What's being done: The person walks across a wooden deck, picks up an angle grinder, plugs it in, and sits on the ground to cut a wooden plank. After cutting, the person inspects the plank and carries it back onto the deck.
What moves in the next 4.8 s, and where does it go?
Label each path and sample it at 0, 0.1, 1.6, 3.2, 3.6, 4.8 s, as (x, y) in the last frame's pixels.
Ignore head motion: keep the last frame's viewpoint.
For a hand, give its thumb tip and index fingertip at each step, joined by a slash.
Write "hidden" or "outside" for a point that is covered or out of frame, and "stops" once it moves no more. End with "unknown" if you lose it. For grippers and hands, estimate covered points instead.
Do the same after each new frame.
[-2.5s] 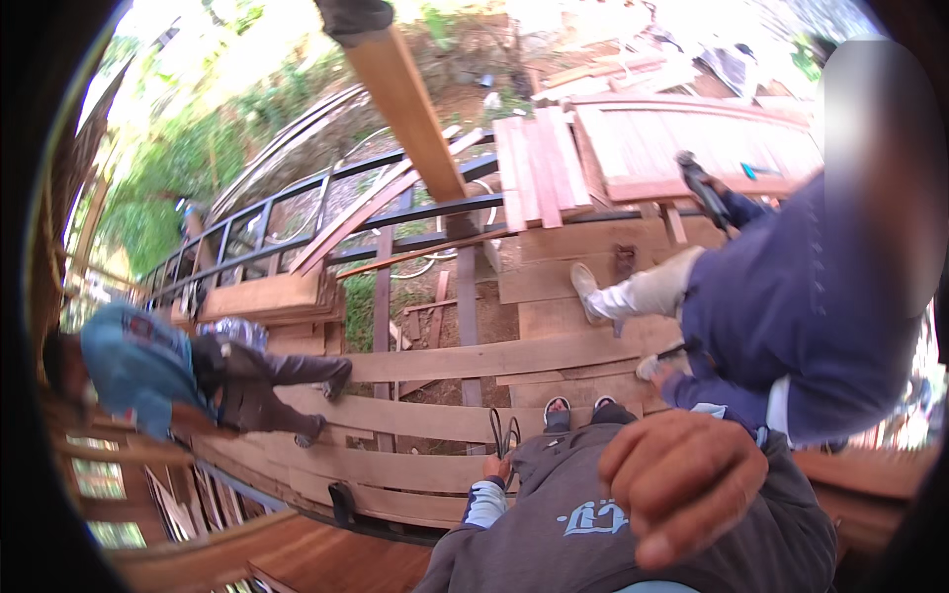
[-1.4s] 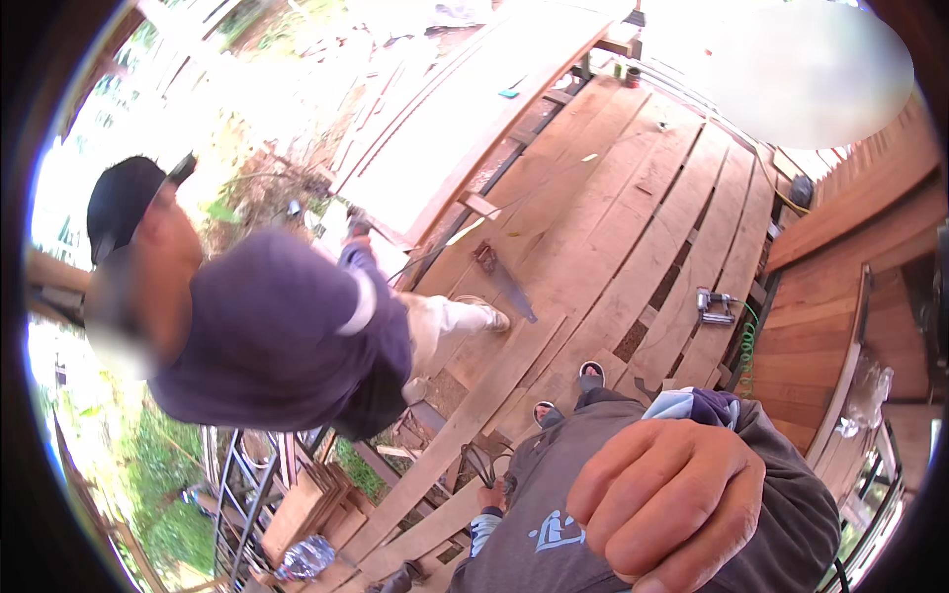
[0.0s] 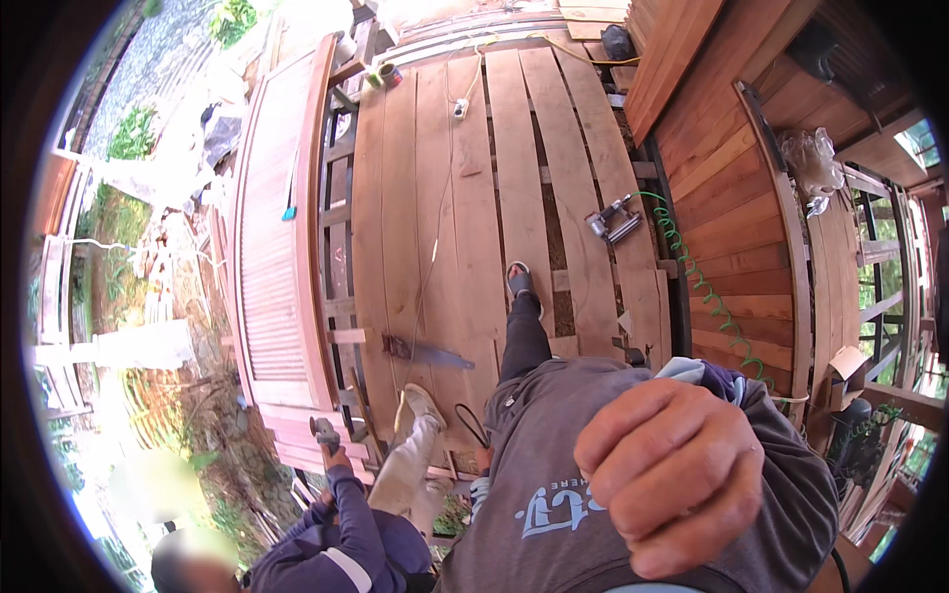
corded angle grinder: hidden hidden (495, 167) (455, 14) (452, 9) outside
left hand: (491, 433)/(487, 445) (486, 416)/(483, 430) (479, 164)/(483, 182) (433, 13)/(434, 16) (436, 9)/(437, 11) outside/(427, 1)
right hand: (640, 545)/(636, 548) (582, 406)/(570, 404) outside outside outside outside

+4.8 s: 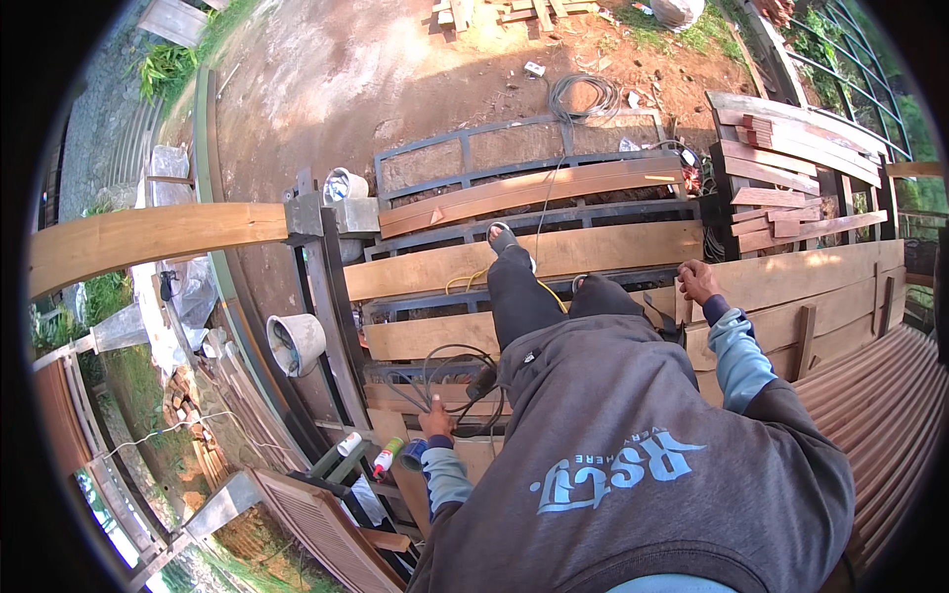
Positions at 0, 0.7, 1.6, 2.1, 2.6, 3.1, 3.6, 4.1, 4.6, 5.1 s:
corded angle grinder: (483, 382) (431, 294) (377, 67) (418, 14) (462, 2) (479, 23) (487, 39) (493, 36) (486, 50) (486, 48)
left hand: (435, 393)/(441, 406) (394, 286)/(400, 298) (335, 45)/(343, 52) outside outside (484, 2)/(480, 11) (476, 15)/(470, 21) (486, 4)/(481, 10) (481, 15)/(479, 15) (443, 23)/(443, 18)
right hand: (682, 269)/(677, 272) (584, 193)/(583, 201) (472, 51)/(471, 57) (452, 37)/(448, 42) (484, 31)/(484, 41) (522, 51)/(523, 53) (514, 85)/(519, 90) (513, 77)/(515, 82) (517, 67)/(524, 78) (457, 105)/(457, 105)

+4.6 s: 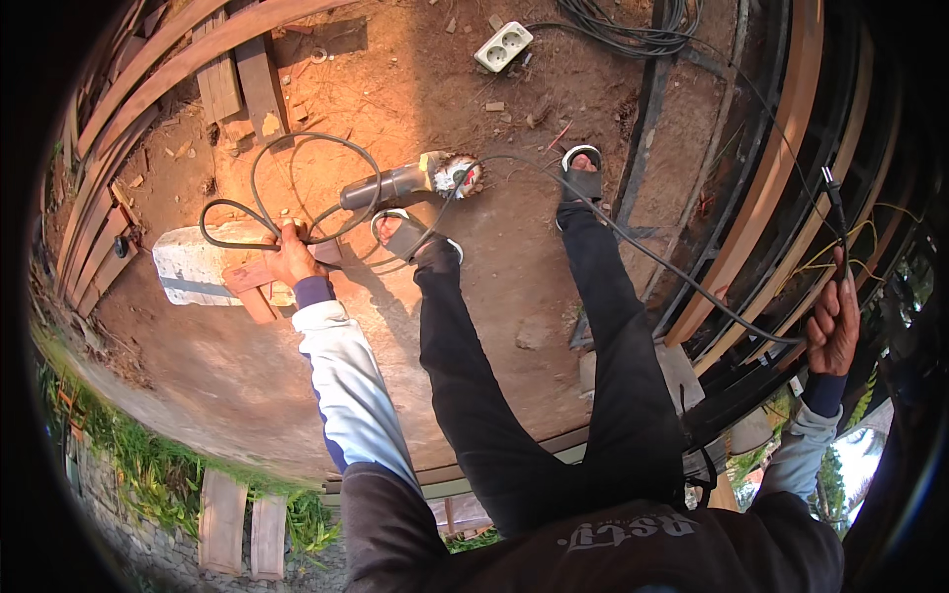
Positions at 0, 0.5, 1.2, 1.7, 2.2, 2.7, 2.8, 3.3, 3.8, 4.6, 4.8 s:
left hand: (284, 219)/(283, 225) (324, 308)/(301, 307) (427, 448)/(442, 452) (433, 279)/(420, 266) (497, 257)/(486, 248) (487, 253)/(476, 243) (486, 251)/(475, 241) (486, 250)/(476, 240) (496, 250)/(483, 236) (410, 411)/(406, 397) (436, 439)/(461, 425)
right hand: (845, 283)/(838, 250) (796, 376)/(790, 372) (680, 199)/(673, 189) (543, 75)/(546, 71) (511, 60)/(520, 55) (507, 66)/(517, 62) (511, 65)/(518, 62) (514, 70)/(511, 64) (512, 59)/(528, 50) (686, 347)/(675, 344) (697, 356)/(671, 358)

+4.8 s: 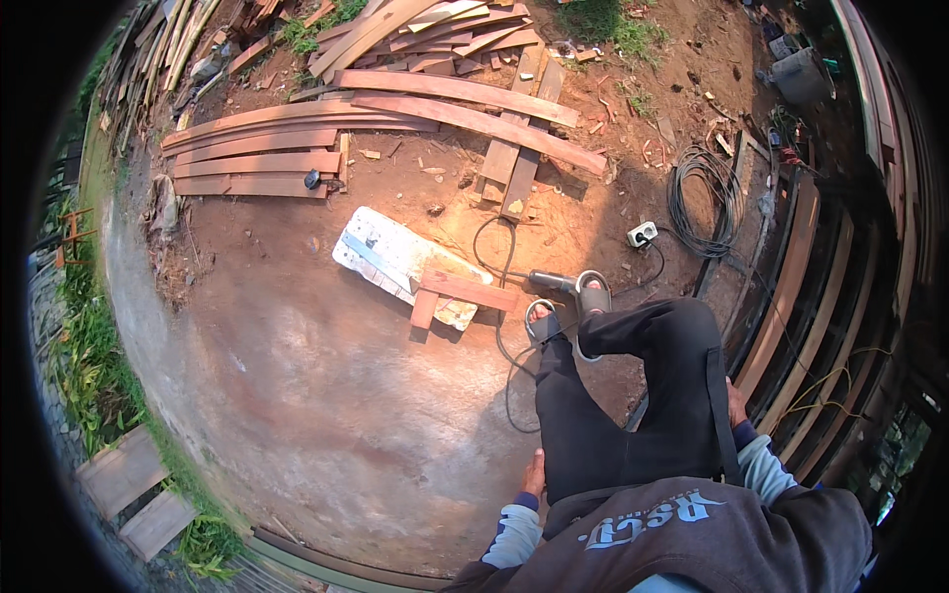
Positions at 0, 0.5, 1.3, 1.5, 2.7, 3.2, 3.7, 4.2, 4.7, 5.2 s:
corded angle grinder: (555, 282) (555, 282) (555, 282) (555, 282) (555, 282) (555, 282) (555, 282) (577, 302) (572, 275) (591, 238)
left hand: (537, 450)/(547, 454) (530, 465)/(536, 473) (421, 305)/(411, 329) (374, 263)/(369, 282) (250, 211)/(230, 220) (461, 73)/(454, 72) (446, 60)/(443, 56) (403, 93)/(400, 86) (445, 148)/(448, 140) (531, 252)/(557, 214)
right hand: (725, 376)/(709, 389) (678, 373)/(673, 382) (635, 274)/(644, 274) (603, 253)/(614, 259) (494, 224)/(507, 230) (492, 200)/(490, 204) (560, 257)/(570, 266) (561, 287)/(559, 297) (561, 269)/(565, 273) (563, 233)/(574, 239)

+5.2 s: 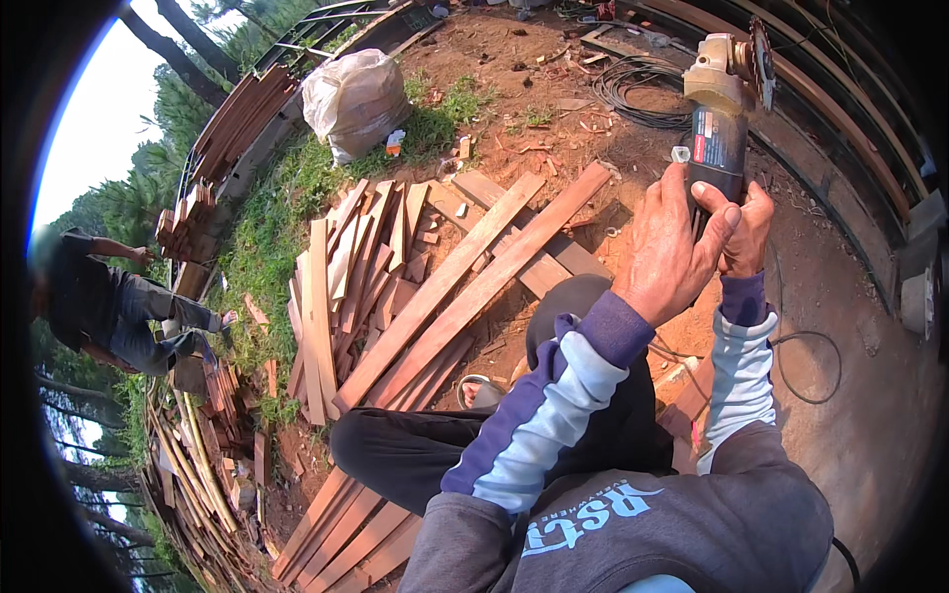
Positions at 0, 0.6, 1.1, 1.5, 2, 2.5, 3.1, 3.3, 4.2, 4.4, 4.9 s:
corded angle grinder: (719, 130) (731, 186) (757, 225) (736, 264) (778, 281) (715, 270) (715, 268) (716, 269) (713, 276) (713, 273) (694, 251)
left hand: (734, 215)/(675, 166) (735, 274)/(723, 227) (734, 330)/(729, 253) (723, 362)/(730, 307) (754, 387)/(753, 312) (709, 350)/(709, 316) (712, 345)/(706, 320) (711, 342)/(708, 318) (714, 343)/(708, 321) (716, 342)/(708, 321) (706, 350)/(687, 303)
right hand: (699, 182)/(708, 175) (769, 191)/(710, 183) (793, 228)/(758, 210) (782, 255)/(745, 237) (828, 281)/(774, 252) (753, 248)/(718, 247) (752, 248)/(716, 254) (753, 249)/(716, 254) (757, 248)/(717, 248) (721, 252)/(711, 260) (693, 242)/(691, 250)

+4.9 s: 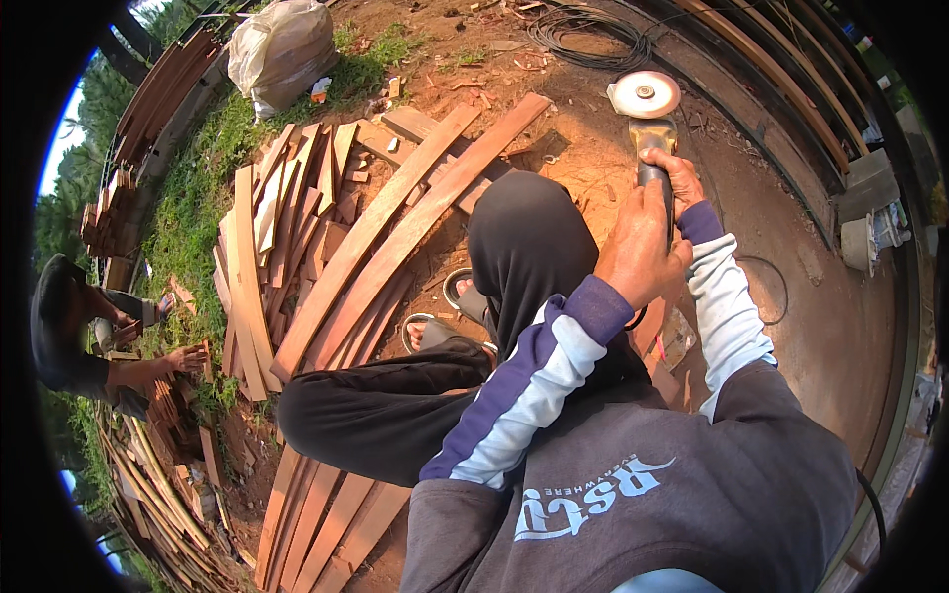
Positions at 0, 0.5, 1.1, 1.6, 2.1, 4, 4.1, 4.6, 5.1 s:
corded angle grinder: (652, 156) (590, 138) (544, 163) (534, 172) (535, 176) (534, 174) stops
left hand: (684, 240)/(658, 195) (394, 208)/(376, 207) (440, 245)/(408, 219) (441, 238)/(411, 217) stops
right hand: (648, 151)/(644, 161) (581, 148)/(588, 145) (541, 179)/(554, 159) (534, 188)/(545, 164) stops

